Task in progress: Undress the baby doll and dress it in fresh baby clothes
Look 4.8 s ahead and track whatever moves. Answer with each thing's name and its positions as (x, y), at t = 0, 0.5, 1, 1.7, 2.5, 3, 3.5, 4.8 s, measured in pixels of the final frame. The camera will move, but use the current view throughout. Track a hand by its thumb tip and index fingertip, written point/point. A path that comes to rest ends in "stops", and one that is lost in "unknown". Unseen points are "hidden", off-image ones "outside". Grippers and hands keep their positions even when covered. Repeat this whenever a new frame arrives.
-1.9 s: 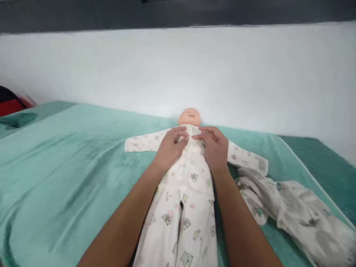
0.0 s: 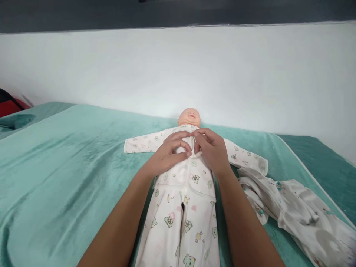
white printed baby shirt: (188, 164) (186, 165) (186, 165) (187, 165) (187, 166) (179, 167) (156, 151) (158, 165)
left hand: (190, 153)/(190, 156) (192, 157)/(188, 159) (192, 157)/(187, 159) (189, 151)/(193, 157) (189, 155)/(183, 157) (183, 145)/(183, 145) (142, 137)/(141, 132) (157, 139)/(167, 130)
right hand: (195, 133)/(192, 138) (196, 149)/(196, 161) (195, 152)/(195, 161) (195, 151)/(195, 163) (195, 155)/(193, 145) (221, 146)/(223, 143) (216, 159)/(207, 143) (207, 138)/(200, 131)

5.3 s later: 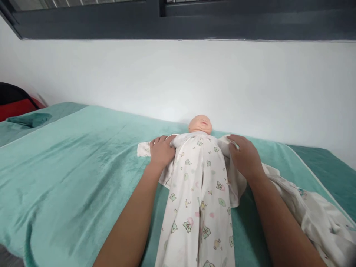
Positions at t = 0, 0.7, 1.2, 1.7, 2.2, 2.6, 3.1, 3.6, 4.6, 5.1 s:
baby doll with white cloth body: (199, 150) (199, 150) (198, 151) (213, 151) (201, 150) (200, 148) (198, 151) (191, 149) (184, 149) (190, 147)
white printed baby shirt: (168, 169) (169, 170) (168, 171) (174, 169) (167, 166) (165, 165) (232, 172) (234, 174) (237, 178) (247, 177)
white printed baby pants: (199, 202) (199, 202) (199, 202) (199, 202) (199, 202) (199, 202) (199, 202) (199, 202) (199, 202) (194, 195)
left hand: (170, 147)/(176, 136) (169, 147)/(173, 137) (166, 149)/(171, 138) (165, 149)/(165, 145) (160, 143)/(161, 140) (157, 146)/(159, 138) (222, 150)/(221, 150) (224, 154)/(223, 150) (226, 153)/(224, 146) (183, 139)/(184, 137)
right hand: (230, 144)/(223, 137) (188, 148)/(186, 144) (176, 148)/(175, 147) (192, 138)/(189, 137) (186, 132)/(182, 128) (239, 160)/(230, 147) (237, 153)/(230, 145) (242, 153)/(235, 148) (259, 147)/(256, 143) (208, 149)/(204, 141)

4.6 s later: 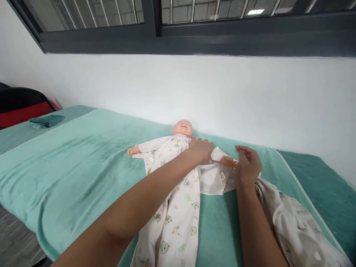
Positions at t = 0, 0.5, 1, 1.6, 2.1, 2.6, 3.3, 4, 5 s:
white printed baby pants: (175, 215) (171, 188) (168, 197) (167, 204) (169, 215) (167, 216) (166, 223) (163, 227) (166, 226)
left hand: (211, 155)/(210, 149) (171, 141)/(173, 139) (181, 152)/(173, 156) (176, 151)/(168, 161) (161, 176)/(160, 166) (155, 168)/(155, 167) (160, 200)/(151, 193) (152, 254)/(152, 201) (160, 253)/(153, 212)
right hand: (240, 151)/(238, 147) (190, 151)/(189, 144) (180, 158)/(186, 146) (178, 160)/(189, 166) (189, 185)/(192, 180) (194, 178)/(201, 188) (180, 213)/(190, 205) (172, 247)/(183, 215) (164, 258)/(178, 244)

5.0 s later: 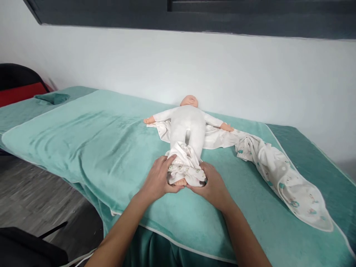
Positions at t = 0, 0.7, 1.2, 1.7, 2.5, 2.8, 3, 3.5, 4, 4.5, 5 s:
white printed baby pants: (185, 165) (185, 167) (187, 189) (166, 261) hidden hidden hidden outside (135, 185) (157, 150) (149, 144)
left hand: (181, 184)/(176, 156) (181, 177)/(175, 166) (178, 190)/(175, 178) outside/(148, 251) unknown
right hand: (187, 182)/(195, 174) (194, 175)/(200, 180) (198, 195)/(197, 199) outside/(197, 231) unknown

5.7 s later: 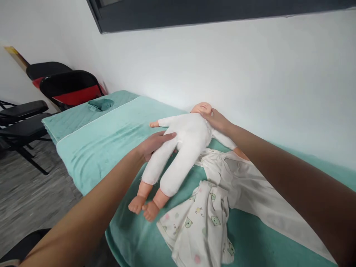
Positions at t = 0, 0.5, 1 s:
white printed baby shirt: (248, 185) (248, 185) outside
white printed baby pants: (200, 219) (200, 219) outside
left hand: (179, 132)/(181, 137) (172, 144)/(170, 138) outside
right hand: (201, 112)/(202, 113) (224, 125)/(225, 136) (309, 241)/(278, 227)

